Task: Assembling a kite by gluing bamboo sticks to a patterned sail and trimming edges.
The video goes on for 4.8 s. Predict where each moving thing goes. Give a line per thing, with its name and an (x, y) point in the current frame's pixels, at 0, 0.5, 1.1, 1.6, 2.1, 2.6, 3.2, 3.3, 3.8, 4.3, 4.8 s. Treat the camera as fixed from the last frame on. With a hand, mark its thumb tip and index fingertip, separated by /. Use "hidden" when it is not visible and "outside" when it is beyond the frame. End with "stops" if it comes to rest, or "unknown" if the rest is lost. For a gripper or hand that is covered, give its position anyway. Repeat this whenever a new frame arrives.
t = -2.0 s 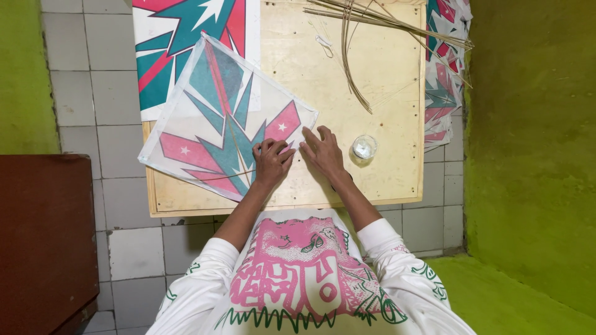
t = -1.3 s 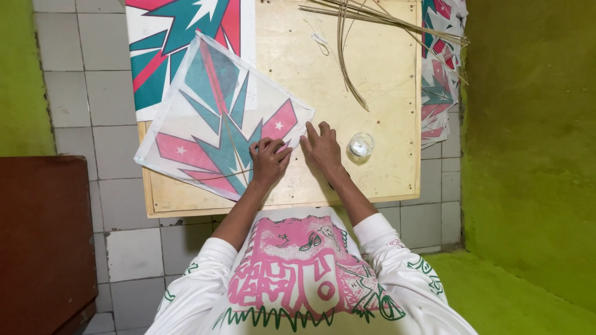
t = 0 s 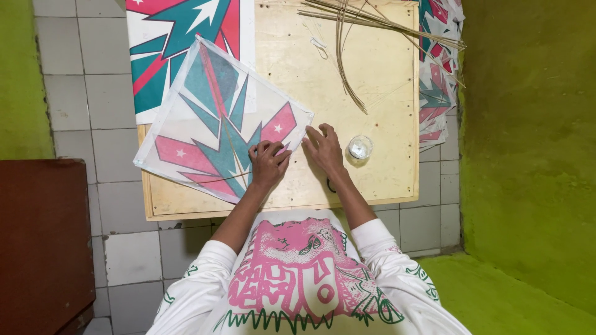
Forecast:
right hand: (306, 137)/(309, 128) (317, 143)/(323, 124) (349, 152)/(356, 151) (351, 155)/(363, 151) (302, 144)/(309, 125) (299, 143)/(304, 128) (298, 144)/(303, 130) (299, 142)/(303, 127) (299, 134)/(309, 118) (299, 124)/(305, 115) (362, 150)/(369, 143)

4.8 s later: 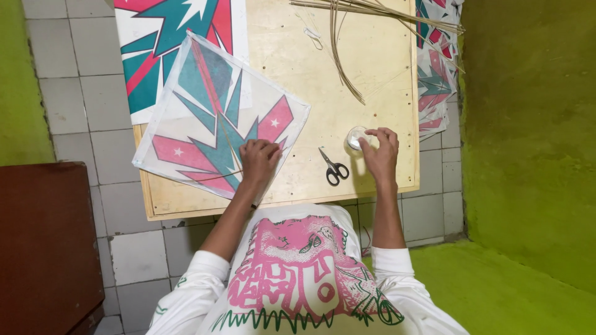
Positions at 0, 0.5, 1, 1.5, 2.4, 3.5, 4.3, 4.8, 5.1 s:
left hand: (281, 152)/(278, 149) (270, 138)/(266, 140) (271, 138)/(268, 136) (267, 134)/(266, 133) (273, 154)/(274, 144) (272, 153)/(272, 139) (273, 154)/(274, 142) (279, 150)/(279, 145) (284, 156)/(283, 151)
right hand: (361, 142)/(367, 135) (350, 146)/(358, 141) (348, 143)/(357, 147) (349, 146)/(358, 138) (283, 165)/(283, 147) (282, 162)/(284, 146) (307, 151)/(306, 143) (336, 181)/(339, 163) (338, 178)/(340, 163)

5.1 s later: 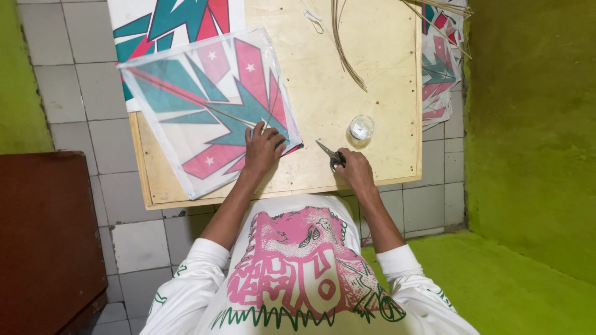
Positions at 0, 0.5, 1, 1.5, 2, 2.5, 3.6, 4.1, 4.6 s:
black-handled scissors: (332, 155) (327, 163) (311, 168) (310, 168) (324, 161) (335, 165) (338, 162) (334, 162) (332, 162)
left hand: (283, 146)/(282, 140) (281, 149)/(281, 147) (282, 160)/(282, 148) (282, 160)/(282, 148) (295, 156)/(291, 150) (302, 142)/(301, 139) (313, 142)/(316, 140) stops
right hand: (339, 168)/(340, 152) (332, 176)/(332, 159) (313, 180)/(311, 162) (315, 177)/(312, 159) (327, 171)/(326, 150) (338, 175)/(339, 155) (330, 174)/(337, 152) (328, 174)/(335, 153) (326, 176)/(331, 156)

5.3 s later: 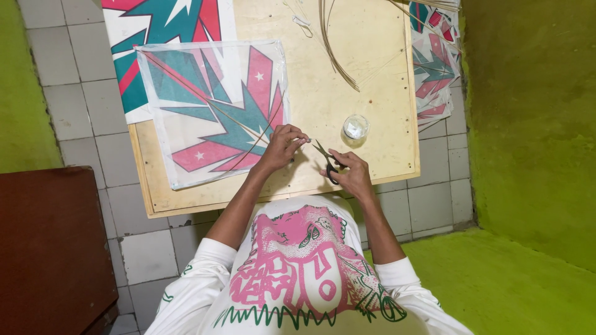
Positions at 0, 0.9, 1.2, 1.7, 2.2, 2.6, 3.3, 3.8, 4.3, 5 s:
black-handled scissors: (329, 160) (326, 159) (326, 160) (326, 160) (325, 160) (325, 163) (331, 170) (324, 167) (326, 168) (338, 172)
left hand: (304, 141)/(308, 140) (306, 142)/(309, 141) (305, 142)/(308, 140) (305, 142)/(309, 141) (305, 143)/(309, 142) (304, 139)/(306, 138) (309, 151)/(305, 145) (308, 149)/(305, 144) (302, 141)/(302, 137) (288, 126)/(285, 127)
right hand: (323, 173)/(332, 151) (322, 172)/(330, 151) (320, 173)/(327, 152) (319, 173)/(327, 153) (319, 174)/(326, 153) (324, 177)/(327, 156) (337, 183)/(334, 165) (330, 180)/(328, 164) (321, 177)/(326, 166) (340, 167)/(333, 175)

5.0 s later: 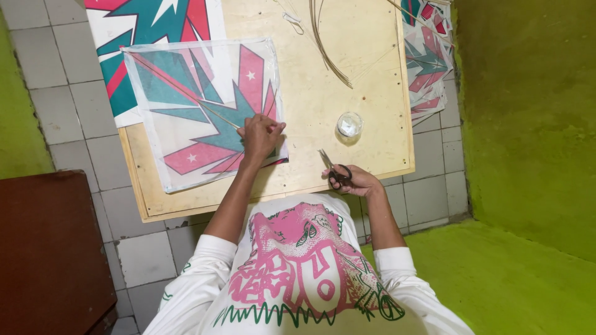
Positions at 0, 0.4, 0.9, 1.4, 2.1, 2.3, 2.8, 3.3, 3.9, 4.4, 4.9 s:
pink and teal kite with bamboo frame: (209, 111) (207, 111) (205, 112) (206, 110) (206, 109) (206, 110) (206, 109) (207, 109) (200, 119) stops
black-handled scissors: (332, 170) (309, 169) (299, 168) (298, 167) (299, 165) (299, 165) (296, 162) (293, 162) (323, 158) stops
left hand: (281, 126)/(278, 127) (269, 150)/(269, 144) (269, 164)/(269, 155) (269, 162)/(268, 155) (269, 161)/(268, 155) (269, 161)/(268, 155) (268, 162)/(268, 155) (269, 162)/(268, 155) (279, 153)/(268, 153) (285, 137)/(281, 135) (305, 122)/(310, 109)
right hand: (334, 165)/(327, 174) (302, 188)/(309, 163) (303, 182)/(300, 164) (304, 182)/(299, 163) (307, 176)/(301, 161) (306, 177)/(299, 161) (306, 174)/(297, 158) (303, 174)/(296, 159) (325, 172)/(331, 159) (351, 136)/(354, 127) (341, 136)/(348, 132)

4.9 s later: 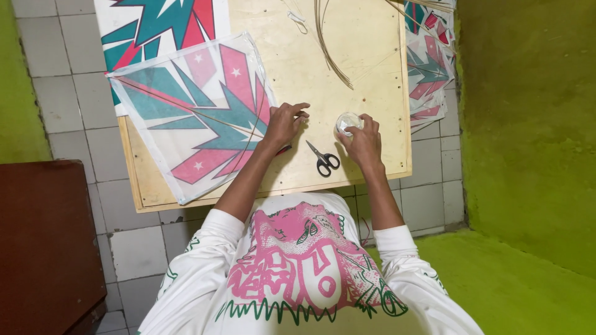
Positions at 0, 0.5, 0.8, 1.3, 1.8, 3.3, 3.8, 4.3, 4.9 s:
pink and teal kite with bamboo frame: (203, 114) (203, 114) (203, 114) (205, 115) (209, 101) stops
left hand: (304, 119)/(309, 107) (299, 120)/(302, 108) (290, 124)/(291, 115) (254, 131)/(253, 128) (255, 136)/(253, 129) (259, 146)/(252, 130) stops
right hand: (340, 135)/(347, 132) (342, 135)/(349, 134) (342, 134)/(348, 133) (342, 134)/(355, 120) (272, 174)/(273, 155) (270, 173)/(272, 156) (262, 175)/(262, 157) (268, 175)/(265, 160) (270, 169)/(269, 152)

